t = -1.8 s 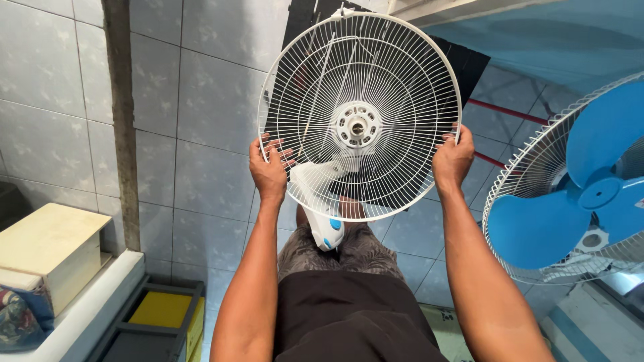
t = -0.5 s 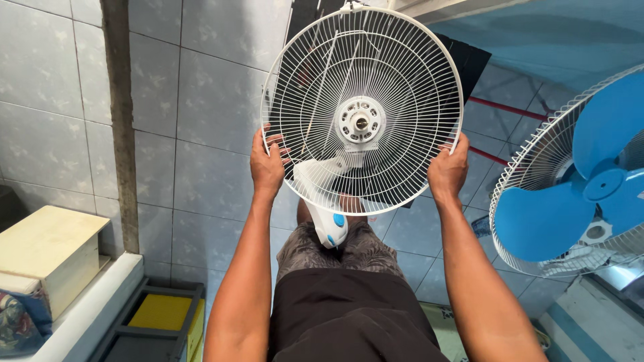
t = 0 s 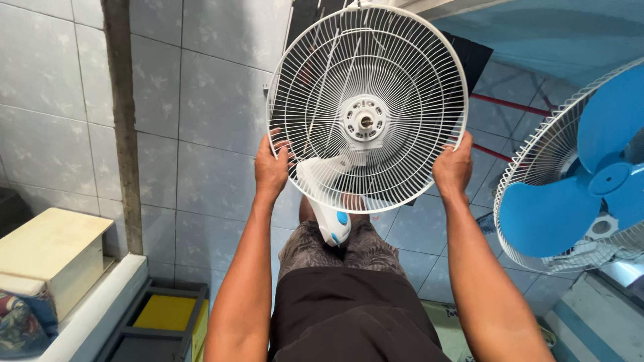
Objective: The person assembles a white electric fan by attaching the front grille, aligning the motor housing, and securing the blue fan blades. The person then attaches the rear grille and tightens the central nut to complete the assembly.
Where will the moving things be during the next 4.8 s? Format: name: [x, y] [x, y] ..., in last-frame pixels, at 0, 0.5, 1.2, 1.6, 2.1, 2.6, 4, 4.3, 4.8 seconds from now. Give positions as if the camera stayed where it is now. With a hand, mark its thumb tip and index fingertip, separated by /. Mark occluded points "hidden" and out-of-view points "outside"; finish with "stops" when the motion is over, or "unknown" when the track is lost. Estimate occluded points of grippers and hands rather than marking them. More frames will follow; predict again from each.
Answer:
white plastic lock nut: [602, 227] [602, 227] [602, 227] [602, 227] [602, 227] [581, 228] [417, 193] [394, 156] [384, 138]
left hand: [285, 148]/[278, 130] [288, 150]/[276, 131] [294, 144]/[261, 117] [407, 171]/[398, 137] [533, 242]/[540, 213] [634, 280]/[636, 258] [400, 213]/[391, 189] [317, 175]/[283, 153] [296, 174]/[275, 154]
right hand: [451, 147]/[460, 130] [448, 145]/[464, 125] [432, 149]/[462, 115] [419, 186]/[441, 160] [529, 239]/[555, 222] [595, 255]/[627, 237] [419, 220]/[433, 187] [385, 177]/[398, 143] [371, 150]/[386, 119]

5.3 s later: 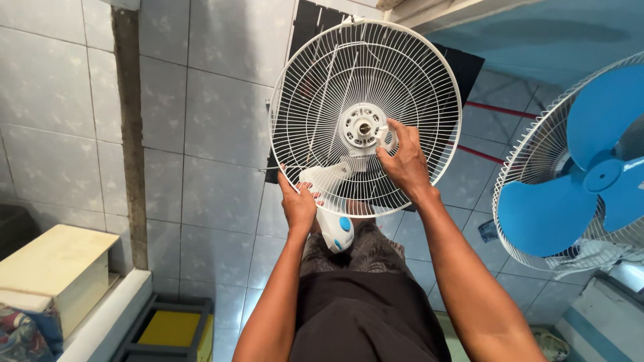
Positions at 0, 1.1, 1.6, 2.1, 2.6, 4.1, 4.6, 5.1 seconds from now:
white plastic lock nut: [387, 137] [386, 127] [370, 129] stops
right hand: [379, 151]/[390, 120] [378, 140]/[390, 108] [368, 145]/[367, 114] [363, 141]/[365, 113] [351, 143]/[375, 116] [352, 139]/[375, 124] [356, 141]/[370, 117] [358, 142]/[370, 118]

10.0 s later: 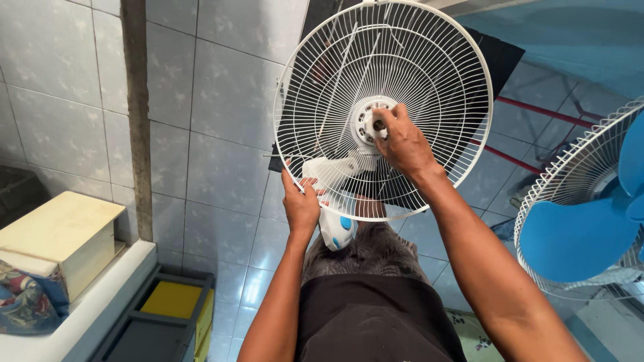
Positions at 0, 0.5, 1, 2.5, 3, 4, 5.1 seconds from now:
right hand: [374, 139]/[380, 113] [375, 143]/[378, 107] [361, 132]/[395, 119] [367, 133]/[391, 114] [379, 136]/[385, 108] [376, 136]/[384, 109] [367, 135]/[394, 112]

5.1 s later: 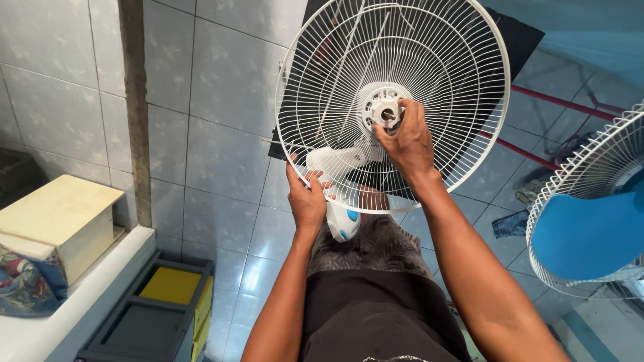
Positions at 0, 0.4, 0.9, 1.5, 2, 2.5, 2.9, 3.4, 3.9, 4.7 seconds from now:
blue three-blade fan propeller: [619, 219] [619, 219] [619, 219] [619, 219] [619, 219] [619, 219] [619, 219] [619, 219] [619, 219] outside
left hand: [315, 177]/[293, 153] [312, 178]/[292, 155] [310, 173]/[297, 154] [300, 157]/[286, 142] [295, 157]/[283, 141] [295, 156]/[286, 142] [300, 157]/[287, 142] [308, 164]/[290, 147] [385, 168]/[367, 133] [618, 237]/[638, 213]
right hand: [374, 127]/[403, 103] [370, 123]/[398, 111] [377, 114]/[398, 111] [376, 113]/[394, 100] [372, 126]/[396, 110] [366, 119]/[393, 113] [365, 125]/[401, 106] [393, 189]/[407, 169] [406, 198]/[421, 179] outside

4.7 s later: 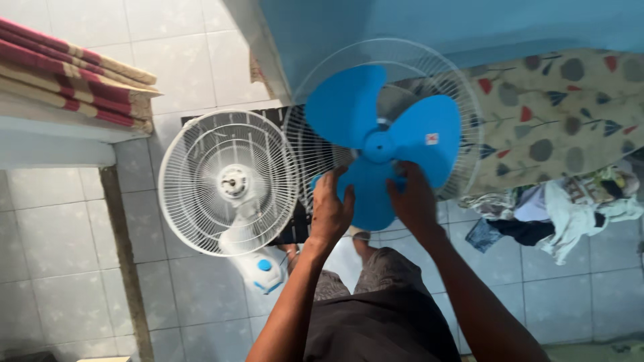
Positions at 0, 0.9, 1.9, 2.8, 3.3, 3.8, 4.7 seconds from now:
blue three-blade fan propeller: [378, 147] [307, 208] [208, 229] [250, 179] [247, 179] [249, 181] [263, 186]
left hand: [350, 187]/[344, 168] [304, 269]/[301, 251] [213, 273]/[184, 247] [206, 242]/[207, 236] [201, 231]/[201, 223] [242, 199]/[221, 189] [243, 190]/[235, 183]
right hand: [391, 179]/[402, 162] [350, 226]/[350, 215] [231, 223]/[220, 232] [245, 191]/[260, 201] [238, 196]/[259, 202] [238, 197]/[251, 201] [254, 203]/[269, 216]

